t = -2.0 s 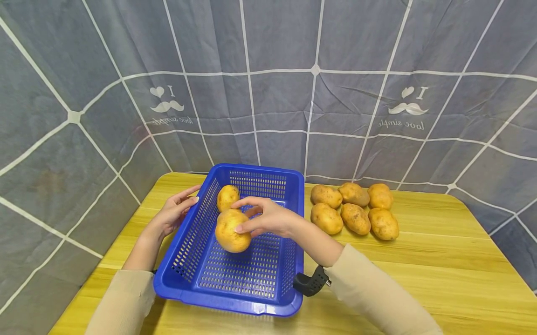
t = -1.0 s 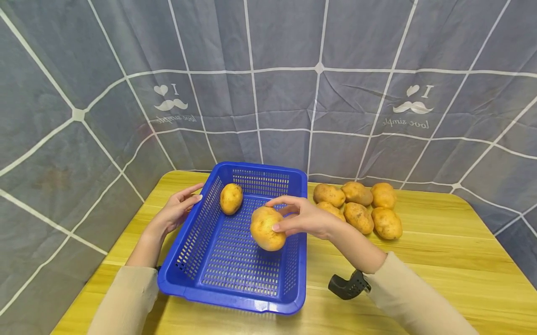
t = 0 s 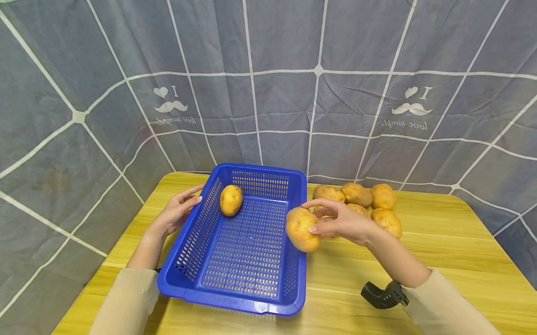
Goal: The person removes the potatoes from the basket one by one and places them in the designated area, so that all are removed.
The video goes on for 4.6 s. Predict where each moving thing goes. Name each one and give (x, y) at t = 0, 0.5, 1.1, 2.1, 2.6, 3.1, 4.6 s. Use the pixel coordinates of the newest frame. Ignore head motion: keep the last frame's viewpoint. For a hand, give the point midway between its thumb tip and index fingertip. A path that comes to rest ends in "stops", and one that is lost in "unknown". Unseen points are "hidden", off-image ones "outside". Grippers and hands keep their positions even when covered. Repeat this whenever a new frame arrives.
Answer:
brownish yellow potato: (303, 229) (316, 232) (333, 236) (339, 252) stops
right hand: (303, 220) (317, 223) (334, 227) (340, 243) (340, 244) (340, 245) (344, 225)

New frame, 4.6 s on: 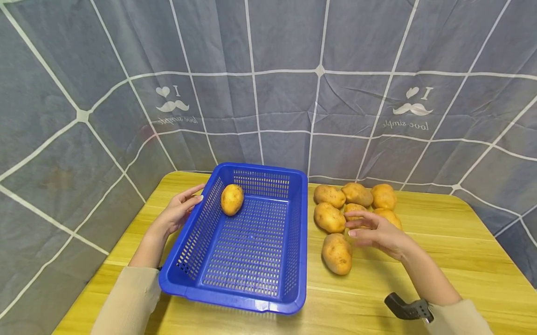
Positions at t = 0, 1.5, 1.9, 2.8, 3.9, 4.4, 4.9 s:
right hand: (345, 224) (291, 190) (276, 185) (247, 186) (231, 193) (229, 192) (227, 191)

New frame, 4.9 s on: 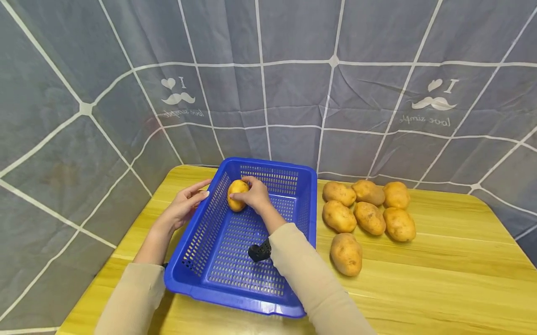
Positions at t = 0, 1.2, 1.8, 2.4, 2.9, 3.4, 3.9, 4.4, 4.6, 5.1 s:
golden yellow potato: (238, 195) (236, 198) (229, 195) (228, 197) (230, 202) (237, 207) (244, 210) (255, 212) (262, 214) (286, 222)
right hand: (233, 188) (230, 190) (226, 187) (224, 188) (227, 193) (235, 197) (244, 201) (257, 203) (263, 205) (287, 213)

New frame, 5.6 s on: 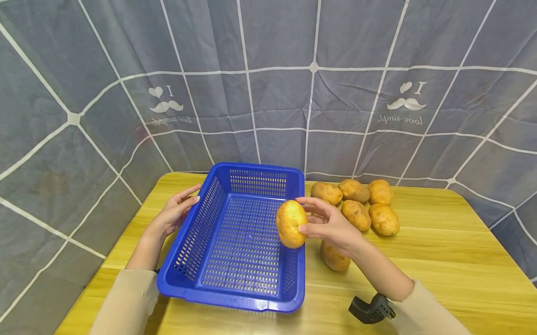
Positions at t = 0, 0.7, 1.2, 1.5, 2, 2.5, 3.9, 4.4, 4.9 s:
golden yellow potato: (291, 224) (308, 230) (326, 229) (338, 231) (351, 237) (362, 241) (365, 249) stops
right hand: (295, 215) (312, 222) (331, 222) (344, 222) (358, 227) (370, 233) (371, 241) stops

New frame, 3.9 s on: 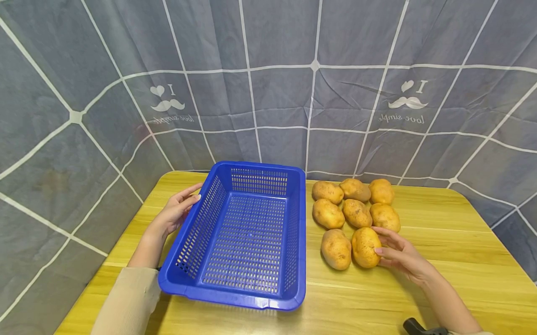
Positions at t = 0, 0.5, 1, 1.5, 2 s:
right hand: (372, 240) (371, 240) (372, 239) (376, 242) (386, 244)

